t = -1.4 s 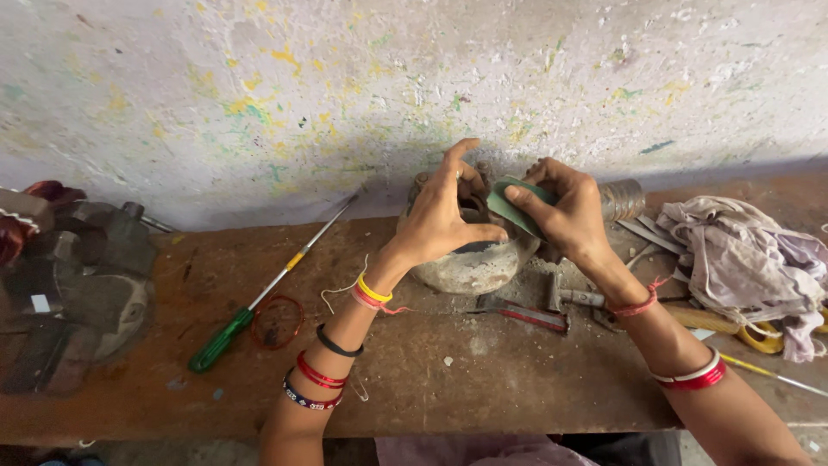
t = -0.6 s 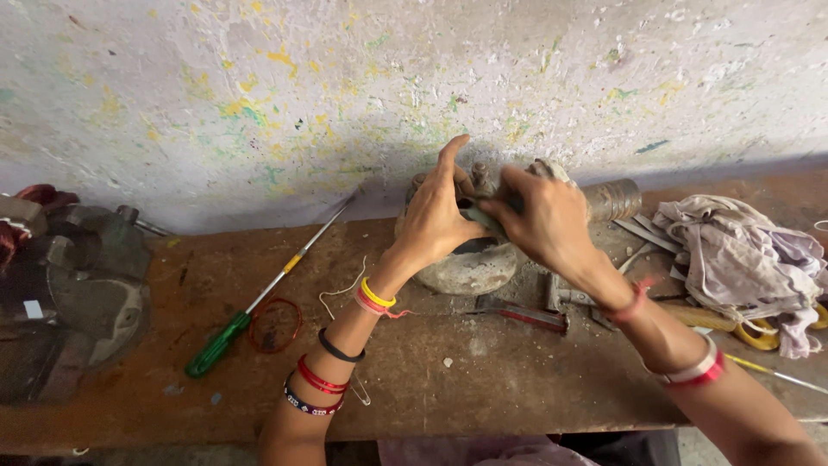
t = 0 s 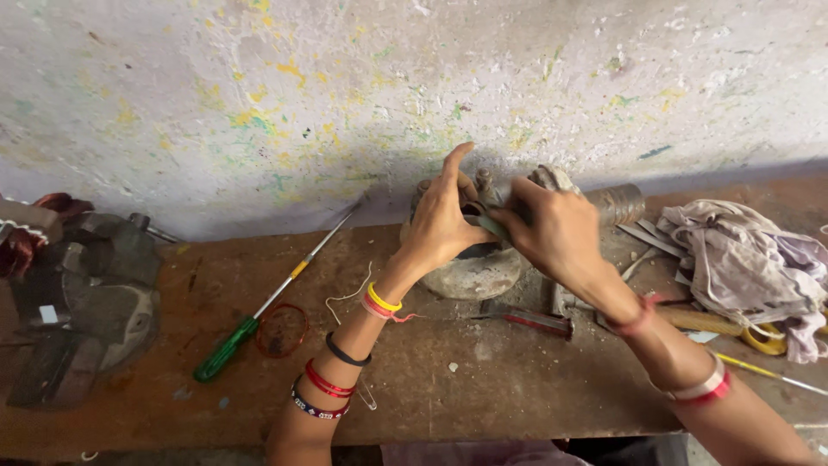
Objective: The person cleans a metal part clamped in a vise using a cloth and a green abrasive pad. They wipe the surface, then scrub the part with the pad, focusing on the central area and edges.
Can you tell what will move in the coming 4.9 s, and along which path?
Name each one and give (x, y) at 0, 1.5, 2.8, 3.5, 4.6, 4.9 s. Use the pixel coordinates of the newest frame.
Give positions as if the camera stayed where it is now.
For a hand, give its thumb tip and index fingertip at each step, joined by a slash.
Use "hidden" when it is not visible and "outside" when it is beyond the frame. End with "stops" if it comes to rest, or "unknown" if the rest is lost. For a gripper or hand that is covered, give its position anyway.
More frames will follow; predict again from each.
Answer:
green-backed sandpaper piece: (492, 224) (484, 219) (510, 213) (515, 214) (497, 205) (513, 217)
left hand: (500, 236)/(467, 143) (494, 233)/(472, 146) (500, 235)/(492, 214) (502, 236)/(495, 216) (505, 233)/(467, 207) (504, 232)/(459, 203)
right hand: (493, 213)/(515, 209) (485, 199)/(505, 202) (514, 216)/(514, 198) (527, 243)/(520, 210) (520, 233)/(512, 209) (525, 234)/(520, 209)

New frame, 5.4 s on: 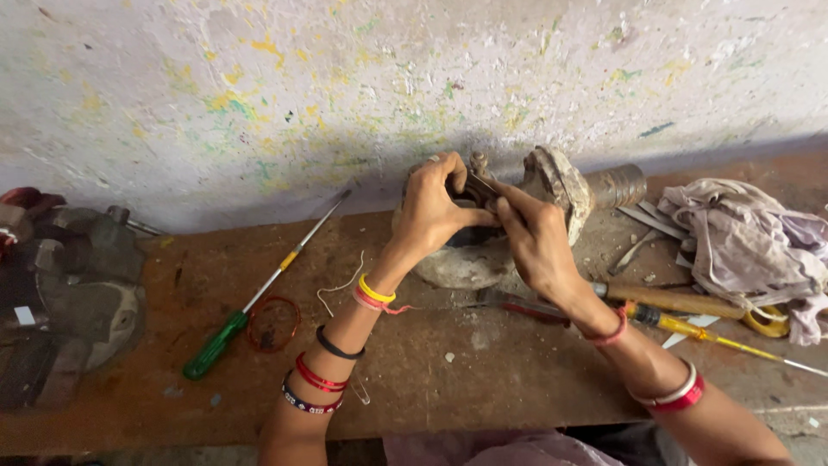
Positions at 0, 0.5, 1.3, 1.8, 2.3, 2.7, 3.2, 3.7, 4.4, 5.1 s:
green-backed sandpaper piece: (483, 189) (476, 190) (477, 187) (487, 195) (518, 205) (520, 208) (509, 208) (518, 207) (512, 218) (513, 214)
left hand: (499, 217)/(450, 192) (495, 210)/(453, 177) (485, 206)/(460, 133) (497, 216)/(467, 134) (502, 225)/(469, 133) stops
right hand: (512, 217)/(503, 189) (500, 216)/(487, 183) (487, 203)/(476, 169) (502, 201)/(488, 171) (528, 207)/(507, 194) (526, 237)/(511, 217) (522, 218)/(505, 197) (528, 216)/(518, 191) (523, 222)/(518, 200) (524, 224)/(515, 198)

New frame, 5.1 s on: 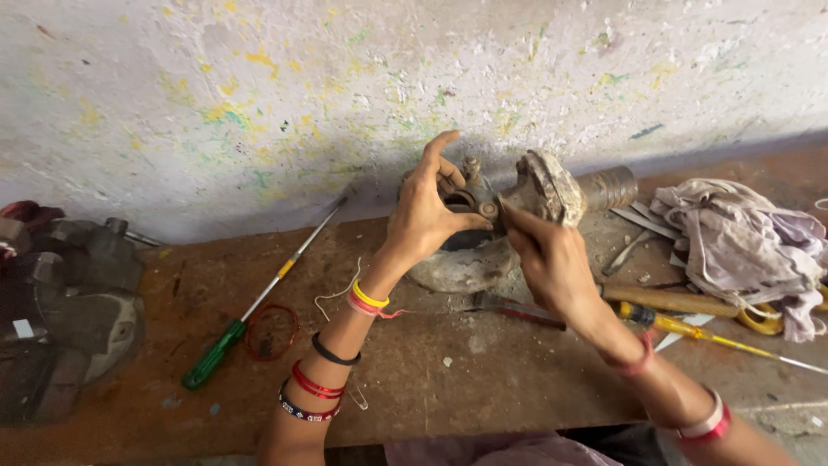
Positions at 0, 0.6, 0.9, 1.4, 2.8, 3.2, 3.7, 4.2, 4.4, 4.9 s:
green-backed sandpaper piece: (502, 216) (521, 221) (518, 211) (501, 221) (498, 217) (500, 224) (516, 226) (523, 215) (515, 212) (500, 225)
left hand: (492, 224)/(457, 133) (500, 232)/(452, 133) (494, 225)/(448, 135) (488, 222)/(448, 133) (489, 222)/(452, 134) (488, 224)/(453, 135) (486, 224)/(447, 127) (508, 228)/(469, 201) (493, 228)/(480, 206) (483, 228)/(471, 211)
right hand: (513, 226)/(504, 201) (534, 242)/(526, 208) (534, 235)/(529, 204) (513, 228)/(502, 199) (512, 229)/(496, 190) (514, 237)/(497, 196) (534, 251)/(513, 220) (539, 236)/(528, 201) (533, 237)/(523, 204) (508, 228)/(495, 191)

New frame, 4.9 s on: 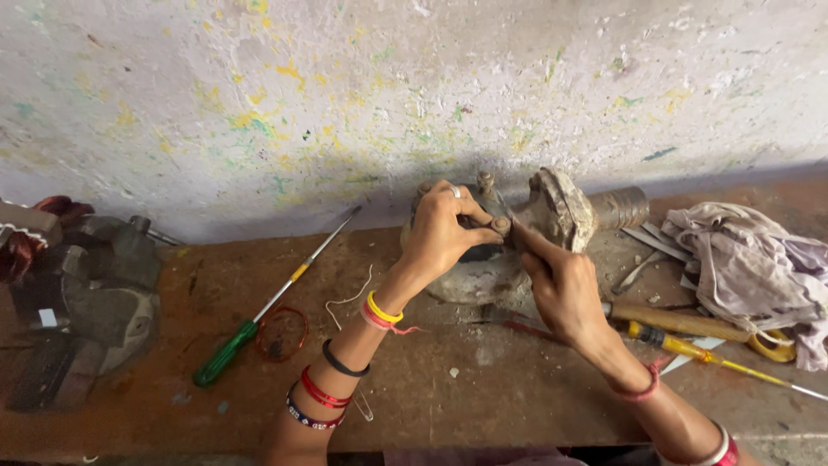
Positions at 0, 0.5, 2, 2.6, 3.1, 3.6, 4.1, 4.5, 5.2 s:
green-backed sandpaper piece: (516, 236) (510, 227) (511, 225) (514, 232) (525, 223) (509, 224) (524, 221) (528, 220) (527, 214)
right hand: (524, 238)/(512, 202) (521, 245)/(508, 207) (524, 246)/(510, 208) (529, 247)/(514, 217) (540, 239)/(527, 206) (525, 243)/(508, 211) (537, 250)/(500, 202) (543, 260)/(508, 211) (562, 252)/(517, 221)

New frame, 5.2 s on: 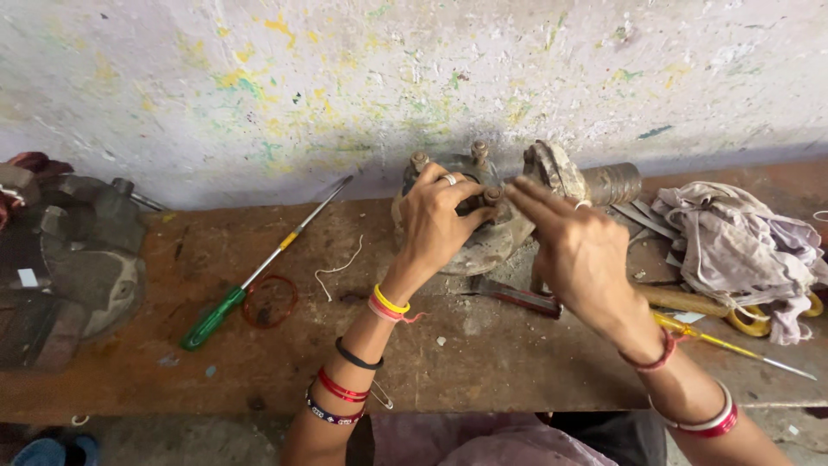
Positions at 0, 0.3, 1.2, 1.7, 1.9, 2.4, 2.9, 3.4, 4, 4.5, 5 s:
green-backed sandpaper piece: (523, 189) (504, 169) (525, 202) (520, 200) (506, 203) (504, 185) (506, 192) (509, 199) (502, 190) (507, 208) (504, 196)
right hand: (556, 230)/(512, 196) (521, 221)/(485, 182) (535, 240)/(495, 188) (533, 245)/(491, 196) (528, 196)/(495, 174) (520, 199)/(504, 167) (525, 213)/(508, 180) (523, 212)/(504, 181) (516, 206)/(498, 176) (530, 223)/(512, 194) (514, 213)/(503, 176)

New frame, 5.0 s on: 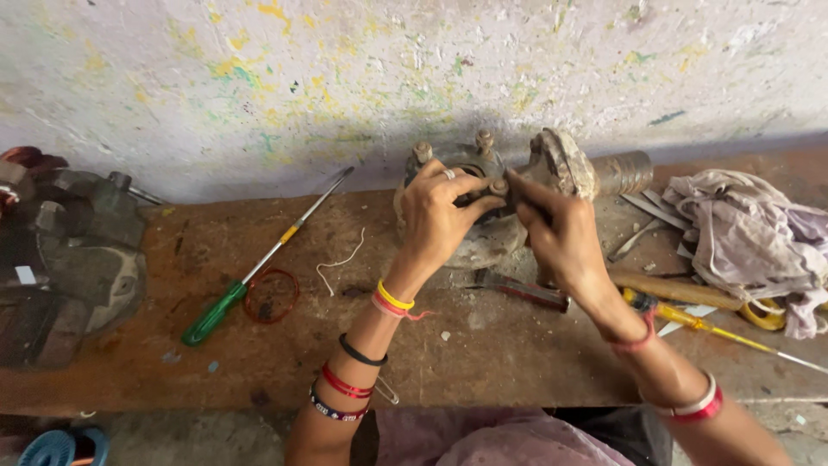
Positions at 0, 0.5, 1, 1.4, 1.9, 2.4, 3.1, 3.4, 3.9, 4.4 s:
green-backed sandpaper piece: (512, 189) (513, 193) (503, 174) (504, 175) (516, 193) (519, 187) (520, 198) (515, 188) (527, 187) (513, 186)
left hand: (500, 199)/(490, 178) (497, 198)/(489, 179) (494, 200)/(486, 183) (499, 198)/(491, 180) (502, 200)/(496, 182) (497, 199)/(480, 169) (505, 201)/(493, 184) (505, 198)/(495, 183) (502, 200)/(494, 182) (503, 199)/(488, 159)
right hand: (522, 206)/(511, 168) (526, 210)/(513, 174) (518, 191)/(502, 154) (518, 196)/(505, 160) (539, 210)/(519, 177) (533, 201)/(518, 170) (528, 205)/(515, 162) (527, 206)/(513, 171) (531, 205)/(514, 169) (532, 208)/(512, 179)

